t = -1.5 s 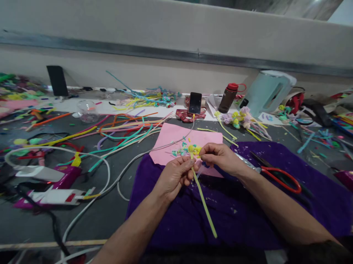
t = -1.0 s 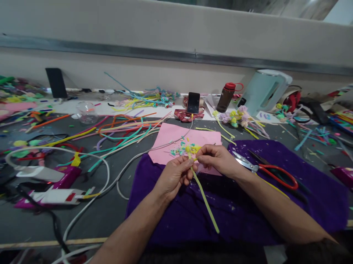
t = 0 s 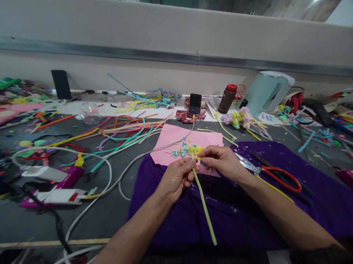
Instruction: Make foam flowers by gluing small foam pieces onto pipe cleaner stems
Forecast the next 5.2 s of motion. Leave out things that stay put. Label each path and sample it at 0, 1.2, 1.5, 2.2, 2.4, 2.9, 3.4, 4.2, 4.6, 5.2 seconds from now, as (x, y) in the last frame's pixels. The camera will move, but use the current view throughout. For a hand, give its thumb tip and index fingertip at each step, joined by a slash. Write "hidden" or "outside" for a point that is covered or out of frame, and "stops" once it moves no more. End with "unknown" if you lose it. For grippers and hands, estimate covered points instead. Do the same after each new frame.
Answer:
yellow-green pipe cleaner flower stem: (203, 200) (207, 208) (207, 208) (199, 213) (187, 211) (171, 204) (171, 206) (171, 207) (171, 207) (176, 201)
small yellow foam petal: (198, 158) (200, 167) (200, 166) (203, 164) (208, 155) (208, 163) (207, 167) (207, 171) (206, 171) hidden
left hand: (196, 160)/(198, 167) (198, 166)/(198, 173) (198, 165)/(198, 173) (199, 166)/(200, 174) (200, 168)/(203, 174) (201, 174)/(204, 182) (202, 177)/(205, 184) (204, 179)/(205, 186) (204, 178)/(205, 186) (200, 170)/(203, 176)
right hand: (202, 161)/(198, 159) (204, 166)/(200, 167) (203, 166)/(203, 167) (207, 163)/(206, 164) (213, 153)/(211, 155) (212, 161)/(213, 163) (211, 165)/(212, 169) (211, 170)/(213, 173) (211, 171)/(211, 172) (214, 148)/(209, 150)

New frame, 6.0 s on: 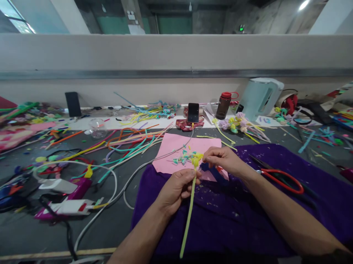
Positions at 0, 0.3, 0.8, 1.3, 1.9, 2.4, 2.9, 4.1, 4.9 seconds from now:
yellow-green pipe cleaner flower stem: (191, 207) (194, 211) (185, 206) (181, 206) (182, 206) (185, 207) (196, 215) (199, 216) (200, 214)
small yellow foam petal: hidden hidden hidden hidden hidden (196, 156) (197, 165) stops
left hand: (198, 173)/(200, 177) (197, 173)/(200, 178) (185, 164)/(188, 167) (181, 162)/(184, 164) (182, 162)/(186, 165) (186, 164)/(188, 166) (194, 168)/(197, 173) (196, 169)/(197, 181) (195, 169)/(196, 180)
right hand: (205, 160)/(205, 163) (205, 161)/(205, 163) (203, 151)/(203, 154) (202, 148)/(200, 150) (197, 154)/(195, 155) (199, 159)/(196, 154) (201, 167)/(199, 165) (196, 166)/(200, 172) (197, 169)/(199, 173)

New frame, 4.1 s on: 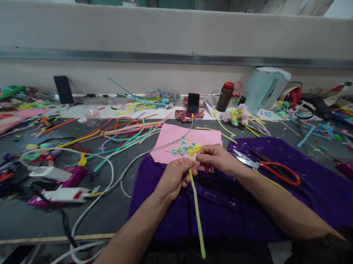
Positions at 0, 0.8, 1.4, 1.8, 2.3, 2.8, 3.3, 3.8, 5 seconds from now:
yellow-green pipe cleaner flower stem: (196, 205) (198, 203) (196, 206) (196, 202) (193, 197) (191, 197) (202, 198) (203, 194) (200, 196)
blue hot glue gun: (212, 161) (212, 161) (212, 161) (212, 161) (210, 156) (215, 152) (229, 154) (224, 165) (217, 168)
left hand: (195, 160)/(196, 172) (194, 160)/(195, 170) (194, 162)/(195, 170) (191, 159)/(192, 169) (188, 157)/(189, 165) (186, 157)/(186, 163) (189, 160)/(191, 166) stops
right hand: (195, 157)/(199, 162) (195, 160)/(198, 163) (198, 161)/(197, 163) (212, 143)/(213, 151) (213, 166)/(218, 162) (219, 160)/(223, 157) (233, 164)/(214, 158) (226, 180)/(211, 183) (221, 178)/(211, 185)

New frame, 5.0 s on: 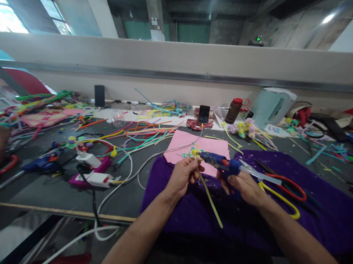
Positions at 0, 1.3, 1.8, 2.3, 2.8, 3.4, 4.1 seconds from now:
yellow-green pipe cleaner flower stem: (207, 191) (207, 191) (201, 199) (196, 212) (197, 211) (182, 199) (183, 200)
blue hot glue gun: (224, 167) (223, 169) (222, 157) (217, 159) stops
left hand: (200, 160)/(200, 167) (200, 160)/(201, 167) (199, 161)/(201, 166) (207, 169)/(207, 177) (210, 172)/(211, 180) (213, 178)/(213, 187) (213, 180)/(213, 188)
right hand: (227, 176)/(218, 183) (226, 181)/(230, 195) (223, 165)/(227, 162) (216, 172)/(212, 169) (218, 172)/(216, 174) (220, 170)/(219, 173) (220, 174)/(219, 176)

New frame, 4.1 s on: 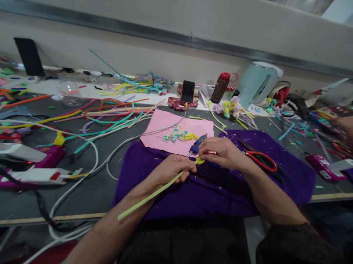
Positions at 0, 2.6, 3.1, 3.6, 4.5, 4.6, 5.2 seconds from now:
yellow-green pipe cleaner flower stem: (161, 191) (164, 184) (164, 185) (170, 177) (176, 169) (179, 172) (178, 174)
blue hot glue gun: (199, 144) (199, 144) (199, 144) (199, 144) (203, 145) (209, 138) (223, 143)
left hand: (194, 165)/(195, 173) (184, 149)/(186, 153) (184, 148)/(186, 153) (176, 142)/(181, 146) (174, 142)/(175, 145) (175, 143)/(176, 146) (178, 145)/(176, 151)

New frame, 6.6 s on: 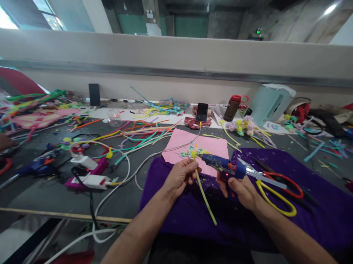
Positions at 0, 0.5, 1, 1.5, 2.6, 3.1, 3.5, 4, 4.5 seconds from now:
yellow-green pipe cleaner flower stem: (202, 190) (201, 190) (200, 189) (200, 189) (200, 190) (195, 194) stops
blue hot glue gun: (227, 170) (224, 170) (223, 171) (223, 170) (223, 170) (229, 156) (218, 161) (215, 171) (215, 171)
right hand: (227, 178)/(219, 186) (224, 179)/(226, 198) (223, 180)/(224, 196) (224, 180)/(222, 194) (223, 181)/(222, 193) (229, 163)/(234, 158) (223, 168)/(226, 162) (206, 155)/(205, 154) (206, 159)/(204, 160)

